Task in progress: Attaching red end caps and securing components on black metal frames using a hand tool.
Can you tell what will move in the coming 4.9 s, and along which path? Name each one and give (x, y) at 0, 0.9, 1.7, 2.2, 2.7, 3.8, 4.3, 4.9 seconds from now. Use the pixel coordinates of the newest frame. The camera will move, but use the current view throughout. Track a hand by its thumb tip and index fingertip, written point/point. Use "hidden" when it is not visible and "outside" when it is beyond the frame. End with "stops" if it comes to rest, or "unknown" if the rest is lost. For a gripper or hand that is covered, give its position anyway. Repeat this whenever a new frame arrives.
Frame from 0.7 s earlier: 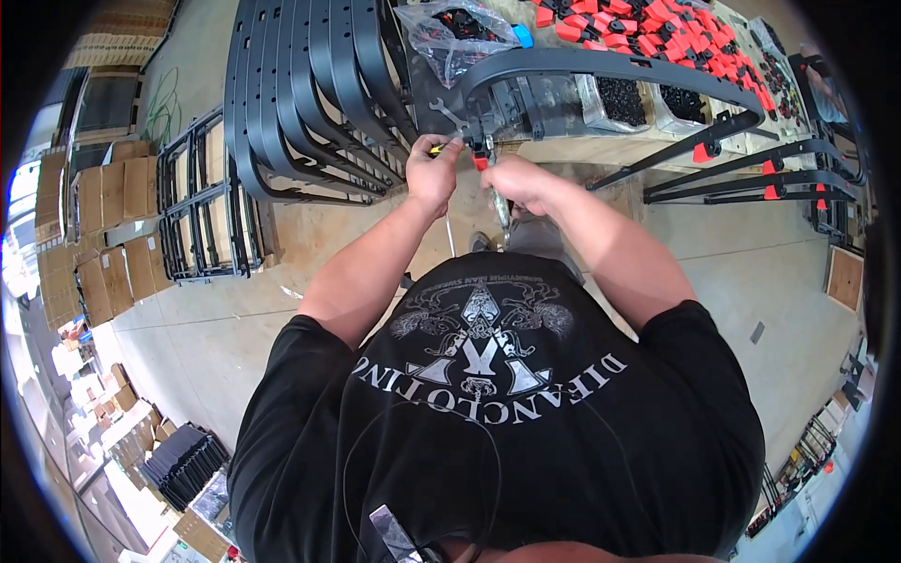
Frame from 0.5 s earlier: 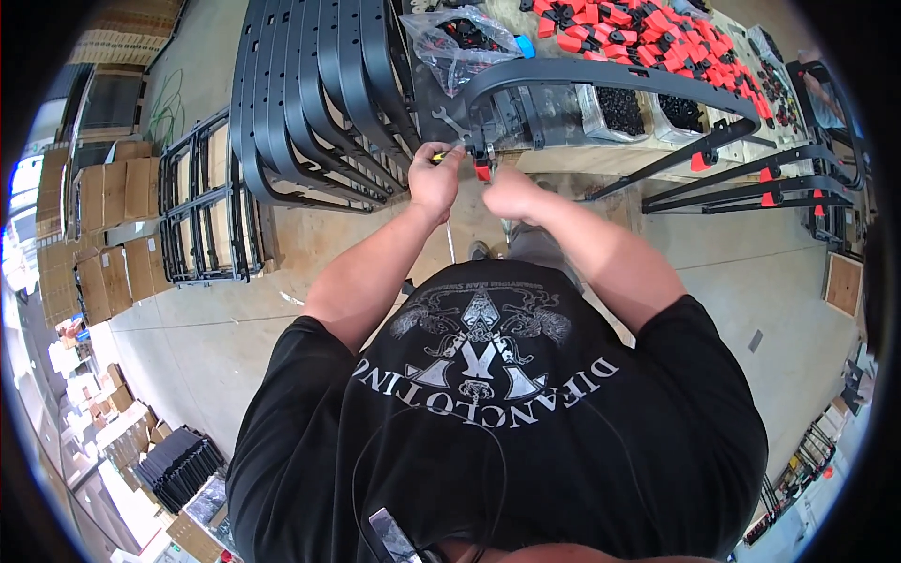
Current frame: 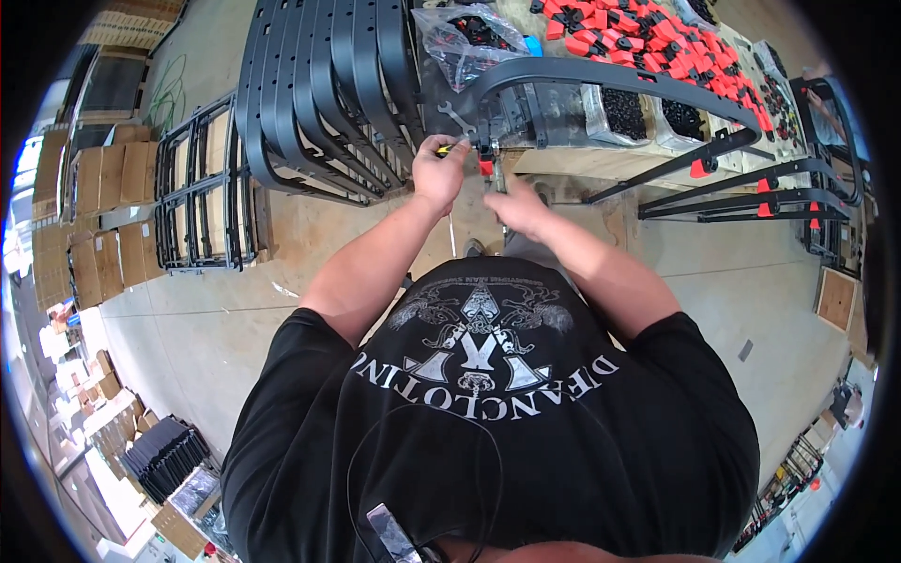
silver ratchet wrench: (501, 189) (534, 173) (624, 211) (688, 169) (676, 175) (702, 201) (711, 204) (679, 187)
yellow and black T-handle hex key: (446, 166) (449, 166) (510, 183) (701, 176) (722, 182) (709, 180) stops
left hand: (465, 143)/(459, 147) (473, 155)/(467, 164) (519, 192)/(519, 198) (688, 174)/(674, 169) (689, 171)/(671, 152) (705, 194)/(699, 198) (715, 191)/(712, 195) (680, 191)/(666, 180)
right hand: (483, 203)/(493, 194) (522, 183)/(522, 173) (613, 213)/(610, 206) (704, 169)/(682, 164) (726, 172)/(718, 171) (714, 154)/(703, 165) (711, 156)/(702, 166) (703, 155)/(702, 169)

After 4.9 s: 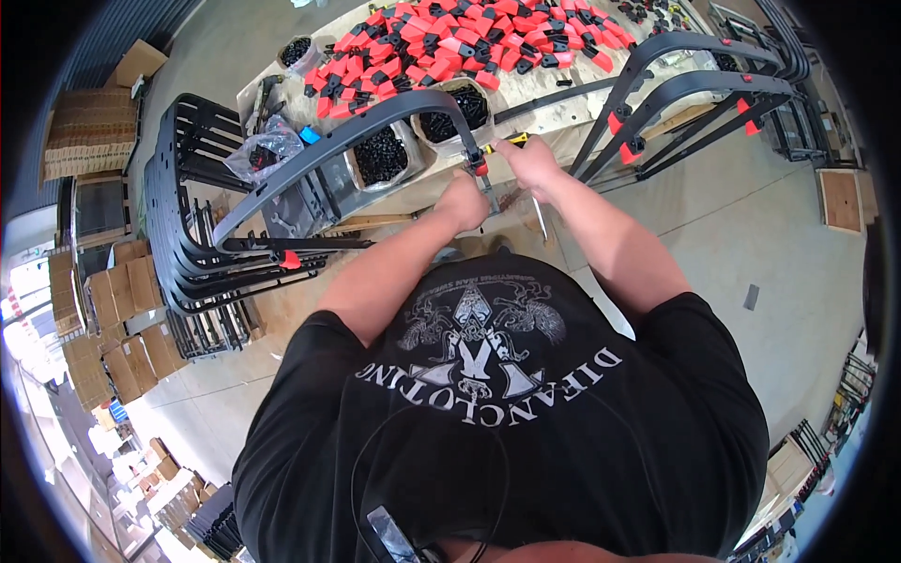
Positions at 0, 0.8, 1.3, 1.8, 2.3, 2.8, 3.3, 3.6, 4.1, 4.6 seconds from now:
silver ratchet wrench: (474, 194) (495, 202) (492, 204) (490, 205) (488, 200) (421, 191) (324, 182) (339, 181) (339, 181) hidden
yellow and black T-handle hex key: (522, 158) (527, 155) (528, 156) (525, 154) (521, 154) (520, 153) (563, 188) (405, 228) (352, 175) (352, 170)
left hand: (479, 197)/(464, 191) (502, 190)/(503, 199) (496, 202)/(483, 199) (499, 195)/(478, 194) (498, 196)/(473, 185) (440, 194)/(435, 193) (355, 189)/(332, 181) (351, 251)/(346, 239) (328, 301)/(328, 293) (301, 241)/(291, 243)
right hand: (496, 141)/(512, 154) (502, 141)/(518, 152) (498, 145)/(522, 152) (499, 142)/(520, 150) (504, 179)/(518, 171) (501, 154)/(534, 128) (552, 185)/(562, 179) (413, 224)/(418, 226) (359, 188)/(364, 190) (490, 170)/(522, 163)

